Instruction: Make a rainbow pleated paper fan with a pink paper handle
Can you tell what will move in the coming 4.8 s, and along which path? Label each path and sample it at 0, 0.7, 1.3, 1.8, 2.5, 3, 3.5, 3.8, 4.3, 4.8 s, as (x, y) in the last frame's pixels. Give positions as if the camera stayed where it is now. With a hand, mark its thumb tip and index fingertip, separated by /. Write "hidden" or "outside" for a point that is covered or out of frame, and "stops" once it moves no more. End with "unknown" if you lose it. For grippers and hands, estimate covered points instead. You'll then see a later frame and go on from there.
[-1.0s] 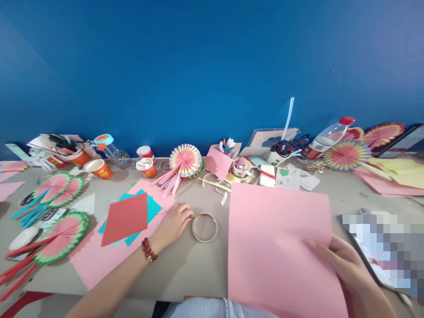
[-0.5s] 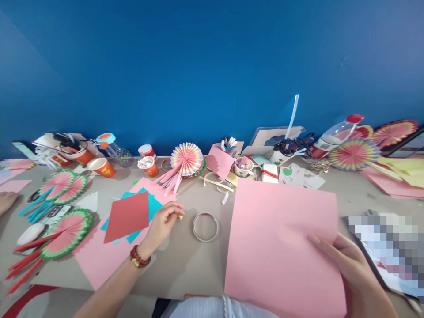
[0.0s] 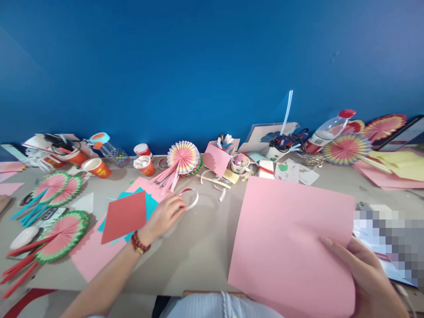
large pink paper sheet: (295, 243) (289, 246) (282, 241) (273, 239) (271, 235) (237, 255) (220, 259) (227, 248) (225, 243) (229, 245)
thin tape roll: (188, 199) (191, 188) stops
left hand: (188, 210)/(188, 212) (186, 245)/(187, 216) (206, 256)/(205, 219) (117, 301)/(130, 282) (186, 227)/(182, 201) (198, 231)/(213, 229) (201, 269)/(218, 260) (199, 251)/(213, 247) (192, 242)/(200, 230) (201, 251)/(220, 260)
right hand: (315, 239)/(317, 234) (310, 238)/(311, 234) (305, 235)/(303, 230) (294, 231)/(292, 226) (297, 222)/(294, 218) (253, 211)/(249, 210) (260, 273)/(247, 267) (276, 267)/(244, 248) outside/(251, 255) (272, 230)/(258, 233)

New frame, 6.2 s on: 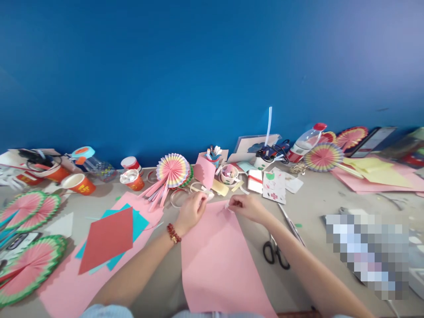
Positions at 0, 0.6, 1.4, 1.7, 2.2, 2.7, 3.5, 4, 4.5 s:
small pink paper square: (204, 170) (204, 170) (222, 177) (237, 202) (246, 200) (239, 198) (203, 162) (195, 186) (193, 170)
folded yellow paper: (220, 187) (220, 187) (207, 197) (203, 193) (203, 195) (208, 200) (181, 187) (195, 206) (196, 196)
curled white paper strips: (205, 193) (202, 224) (200, 231) stops
left hand: (206, 200)/(208, 201) (203, 222)/(205, 217) (199, 194)/(199, 186) (205, 202)/(203, 204) (198, 227)/(210, 211) (201, 197)/(213, 193) (174, 190)/(179, 183) (180, 196)/(189, 190) (181, 184)/(188, 178)
right hand: (232, 206)/(232, 209) (219, 207)/(214, 209) (240, 180)/(233, 179) (248, 199)/(238, 198) (262, 203)/(249, 200) (255, 202)/(244, 198) (216, 172)/(210, 171) (210, 184)/(204, 183) unknown

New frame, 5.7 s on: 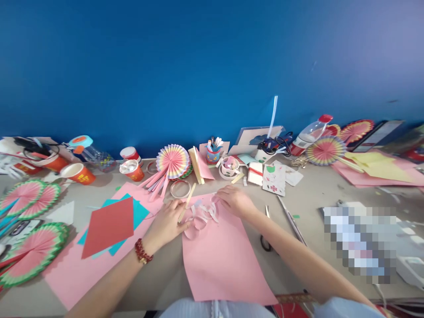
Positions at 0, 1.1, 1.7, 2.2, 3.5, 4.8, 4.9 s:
curled white paper strips: (200, 218) (196, 217) (189, 230) (183, 231) (183, 220) (191, 230) (193, 223)
left hand: (192, 221)/(191, 206) (203, 213)/(201, 212) (205, 221)/(204, 222) (192, 205)/(190, 214) (188, 209)/(187, 205) (197, 198)/(195, 206) (197, 195)/(197, 208)
right hand: (220, 198)/(216, 199) (205, 218)/(206, 218) (207, 222)/(202, 226) (197, 220)/(190, 219) (203, 200)/(200, 203) (195, 210)/(188, 206) (197, 216)/(189, 208)

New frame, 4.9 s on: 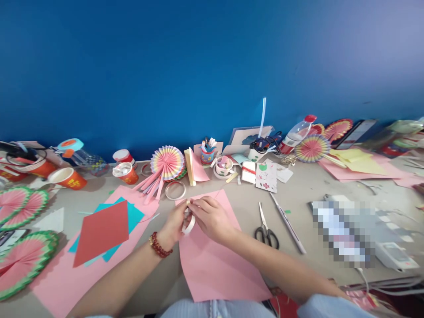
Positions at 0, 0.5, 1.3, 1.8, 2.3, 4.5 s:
curled white paper strips: (189, 223) (189, 229) (192, 229) (191, 230) (194, 225) (195, 209)
narrow yellow paper strip: hidden hidden (191, 221) (190, 225) (194, 221) (193, 208)
white pad with red band: (248, 172) (248, 172) (248, 172) hidden hidden (240, 179)
left hand: (192, 195)/(192, 208) (196, 202)/(194, 214) (198, 203)/(198, 211) (200, 205)/(199, 212) (205, 200)/(207, 203) (201, 191)/(199, 196)
right hand: (193, 215)/(184, 208) (217, 203)/(213, 201) (255, 179)/(251, 175) (238, 176)/(235, 174) (237, 177)/(240, 179) (243, 191)/(239, 182)

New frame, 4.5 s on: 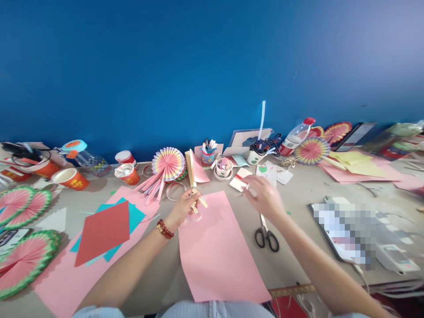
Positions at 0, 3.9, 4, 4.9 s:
curled white paper strips: (195, 209) (196, 229) (197, 228) (206, 221)
white pad with red band: (240, 180) (253, 174) stops
right hand: (243, 192)/(239, 183) (198, 230)/(198, 232) (197, 230)/(197, 233) (213, 217)/(211, 222)

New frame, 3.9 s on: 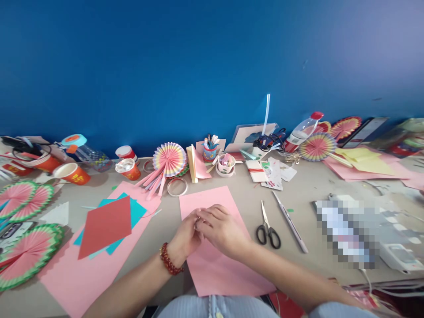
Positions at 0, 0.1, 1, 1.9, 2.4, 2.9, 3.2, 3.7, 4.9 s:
curled white paper strips: (197, 225) (198, 225) (207, 218) (231, 156) (228, 157) (226, 158) stops
right hand: (199, 226)/(200, 229) (198, 226)/(198, 229) (215, 214)/(213, 219) (232, 159)/(230, 165) (230, 164)/(229, 164) (231, 154)/(231, 159) (234, 157)/(230, 160) (226, 164)/(226, 169) (246, 264)/(233, 247)

